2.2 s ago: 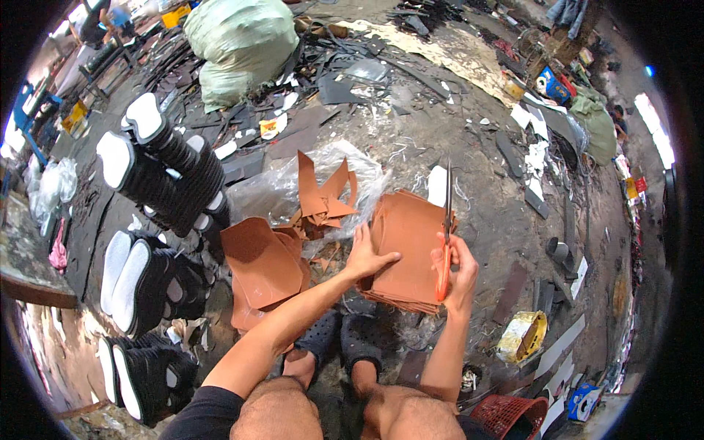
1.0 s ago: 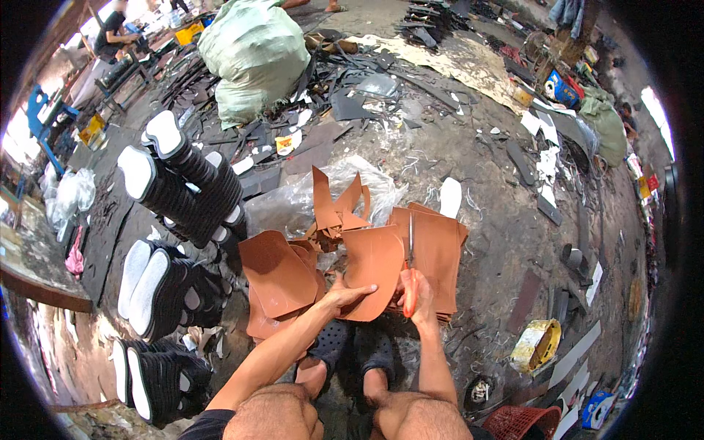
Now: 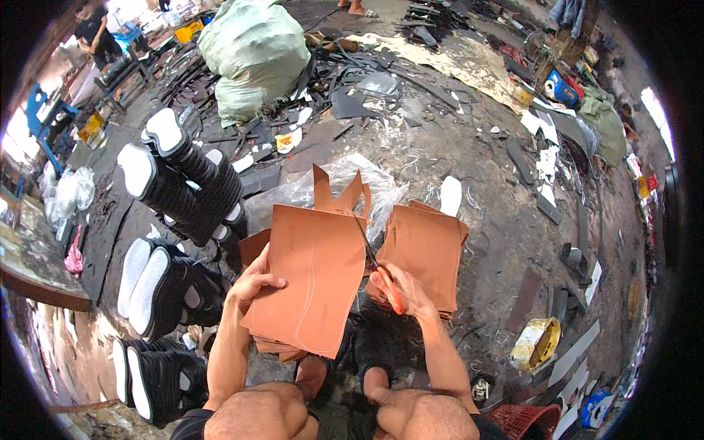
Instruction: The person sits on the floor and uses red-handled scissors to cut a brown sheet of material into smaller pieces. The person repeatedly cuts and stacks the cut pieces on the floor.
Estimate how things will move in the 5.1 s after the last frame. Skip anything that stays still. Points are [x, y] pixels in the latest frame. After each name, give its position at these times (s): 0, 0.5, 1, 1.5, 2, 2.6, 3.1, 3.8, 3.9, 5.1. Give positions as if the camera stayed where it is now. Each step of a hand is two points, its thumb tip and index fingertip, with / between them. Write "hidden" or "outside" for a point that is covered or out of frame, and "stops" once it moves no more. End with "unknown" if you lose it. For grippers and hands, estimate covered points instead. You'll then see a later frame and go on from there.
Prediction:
red-handled scissors: [377, 265] [354, 237] [361, 224] [359, 251] [361, 260] [371, 229] [352, 227] [402, 235] [408, 236] [376, 254]
brown sheet: [310, 277] [264, 213] [267, 214] [277, 209] [298, 226] [304, 244] [251, 203] [272, 267] [278, 271] [285, 283]
brown sheet: [425, 253] [425, 253] [425, 253] [425, 253] [425, 253] [425, 253] [425, 253] [425, 253] [425, 253] [290, 255]
left hand: [285, 284]/[287, 237] [335, 223]/[331, 219] [297, 263]/[291, 248] [265, 248]/[260, 227] [283, 258]/[280, 250] [271, 269]/[279, 247] [308, 214]/[301, 208] [256, 276]/[243, 260] [257, 278]/[239, 258] [300, 266]/[296, 243]
right hand: [371, 276]/[378, 273] [348, 245]/[344, 263] [354, 232]/[360, 230] [355, 259]/[363, 257] [354, 255]/[349, 270] [365, 235]/[366, 238] [349, 231]/[345, 246] [401, 242]/[395, 252] [407, 240]/[402, 251] [373, 262]/[372, 275]

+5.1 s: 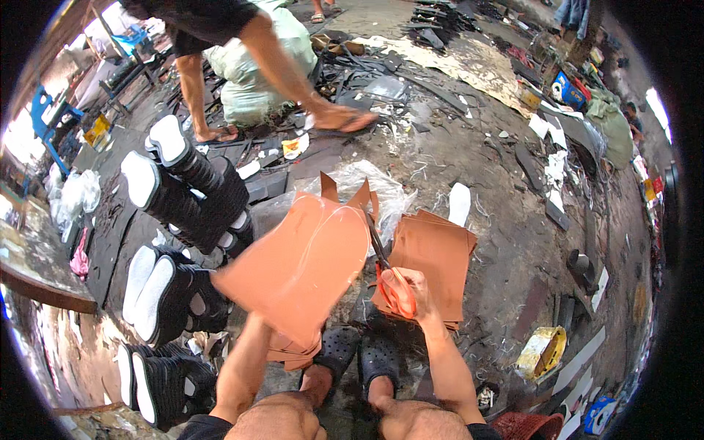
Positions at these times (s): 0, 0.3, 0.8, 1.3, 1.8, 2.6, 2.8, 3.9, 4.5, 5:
red-handled scissors: [385, 265] [362, 248] [364, 225] [377, 227] [366, 254] [448, 224] [474, 233] [370, 259] [390, 248] [386, 234]
brown sheet: [297, 267] [275, 212] [276, 226] [295, 231] [266, 197] [286, 264] stops
brown sheet: [433, 262] [433, 262] [433, 262] [433, 262] [433, 262] [433, 262] [433, 262] [263, 211] [289, 222] [317, 266]
left hand: [307, 276]/[304, 252] [328, 223]/[324, 217] [301, 261]/[290, 243] [272, 258]/[260, 218] [306, 215]/[287, 202] [311, 275]/[290, 243] [421, 282]/[391, 238] [326, 229]/[317, 219] [288, 264]/[278, 243] [277, 264]/[279, 224]
right hand: [381, 273]/[380, 286] [359, 259]/[356, 275] [363, 235]/[365, 236] [370, 235]/[380, 242] [358, 258]/[361, 260] [449, 228]/[432, 238] [478, 237]/[457, 245] [366, 268]/[363, 277] [387, 260]/[386, 267] [382, 246]/[389, 241]

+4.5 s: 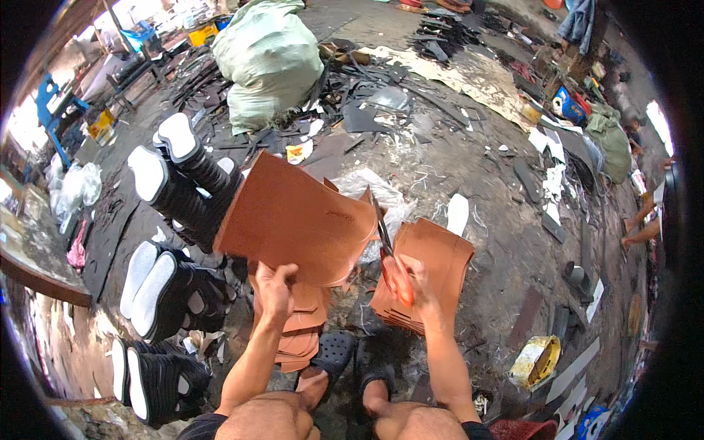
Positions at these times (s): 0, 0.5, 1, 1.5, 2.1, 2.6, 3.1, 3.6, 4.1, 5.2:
red-handled scissors: [391, 254] [387, 241] [384, 245] [405, 243] [494, 266] [380, 273] [371, 266] [374, 268] [371, 248] [364, 284]
brown sheet: [297, 223] [324, 266] [266, 204] [278, 239] [297, 273] stops
narrow brown sheet: hidden hidden hidden hidden [421, 266] [339, 279] [290, 230] [282, 218] [330, 276] [305, 243]
left hand: [290, 267]/[280, 246] [279, 266]/[282, 227] [301, 234]/[283, 220] [270, 267]/[263, 250] [417, 272]/[397, 242] [336, 288]/[321, 247] [319, 224]/[305, 215] [310, 226]/[302, 213] [330, 268]/[326, 233] [338, 263]/[320, 249]
right hand: [387, 265]/[386, 272] [383, 252]/[389, 248] [375, 253]/[375, 265] [402, 251]/[399, 258] [487, 273]/[472, 277] [375, 280]/[377, 280] [366, 273]/[369, 281] [368, 280]/[373, 275] [364, 259]/[373, 253] [356, 296]/[363, 297]

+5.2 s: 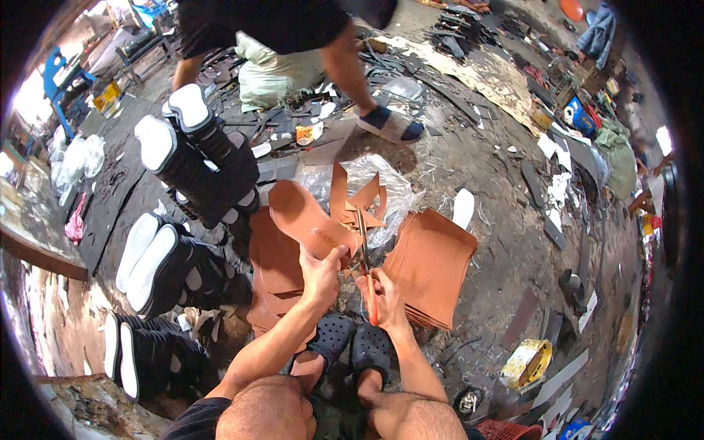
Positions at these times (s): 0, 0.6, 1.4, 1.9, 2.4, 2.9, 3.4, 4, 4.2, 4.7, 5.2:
red-handled scissors: [367, 269] [450, 278] [448, 279] [448, 279] [447, 278] [423, 270] [377, 248] [384, 228] [390, 229] [374, 232] [387, 208]
narrow brown sheet: [311, 223] [276, 243] hidden hidden hidden hidden hidden hidden hidden hidden hidden
stack of trimmed brown sheets: [282, 277] [282, 277] [283, 289] [283, 296] [292, 295] stops
brown sheet: [433, 265] [433, 265] [433, 265] [433, 265] [433, 264] [342, 237] [304, 204] [296, 198] [285, 190] [284, 209] [307, 192]
left hand: [343, 245]/[326, 231] [298, 239]/[277, 215] [268, 323]/[277, 327] [270, 333]/[233, 324] [423, 270]/[398, 238] [321, 263]/[314, 230] [335, 227]/[330, 207] [308, 227]/[295, 208] [279, 212]/[264, 190] [281, 232]/[288, 215] [320, 223]/[311, 210]
right hand: [359, 280]/[365, 282] [446, 287]/[459, 288] [281, 241]/[291, 219] [295, 260]/[314, 244] [447, 301]/[456, 289] [418, 277]/[412, 283] [374, 254]/[377, 268] [379, 236]/[377, 247] [385, 236]/[386, 251] [368, 239]/[369, 248] [384, 218]/[386, 229]

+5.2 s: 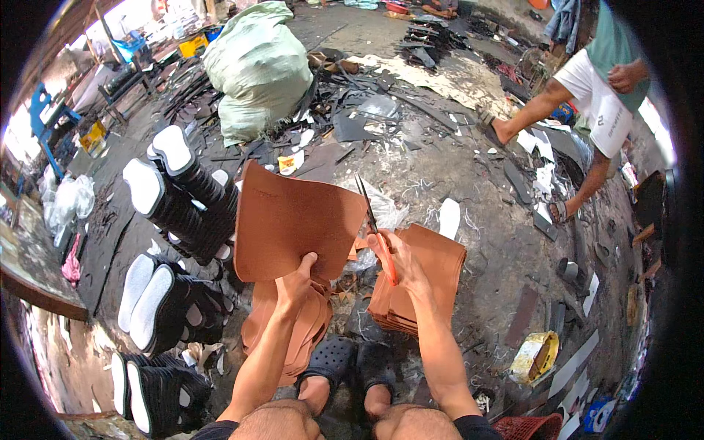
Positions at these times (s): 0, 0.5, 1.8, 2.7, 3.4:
red-handled scissors: [375, 230] [457, 235] [377, 263] [375, 240] [380, 238]
brown sheet: [295, 223] [286, 290] [286, 290] hidden hidden
brown sheet: [429, 273] [429, 273] [267, 223] [320, 270] [299, 236]
left hand: [311, 251]/[302, 239] [309, 285]/[292, 261] [315, 235]/[309, 224] [291, 280]/[286, 246] [304, 263]/[296, 251]
right hand: [373, 240]/[377, 250] [453, 242]/[440, 247] [368, 273]/[372, 284] [371, 248]/[374, 251] [374, 247]/[379, 252]

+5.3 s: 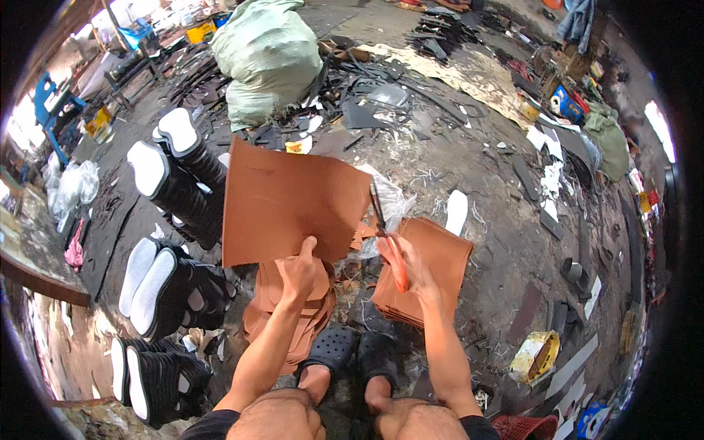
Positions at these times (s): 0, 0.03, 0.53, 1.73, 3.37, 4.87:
red-handled scissors: [386, 235] [385, 234] [392, 239] [393, 249] [395, 248] [466, 284]
brown sheet: [294, 207] [299, 209] [281, 202] [331, 266] [267, 212] [282, 266]
brown sheet: [432, 267] [432, 267] [432, 267] [432, 267] [432, 267] [358, 255]
left hand: [313, 236]/[300, 221] [313, 238]/[302, 223] [285, 232]/[277, 220] [306, 241]/[307, 224] [275, 253]/[275, 248] [327, 263]/[317, 236]
right hand: [385, 243]/[383, 250] [384, 241]/[382, 243] [386, 248]/[397, 261] [390, 255]/[392, 255] [396, 253]/[390, 258] [458, 280]/[448, 286]

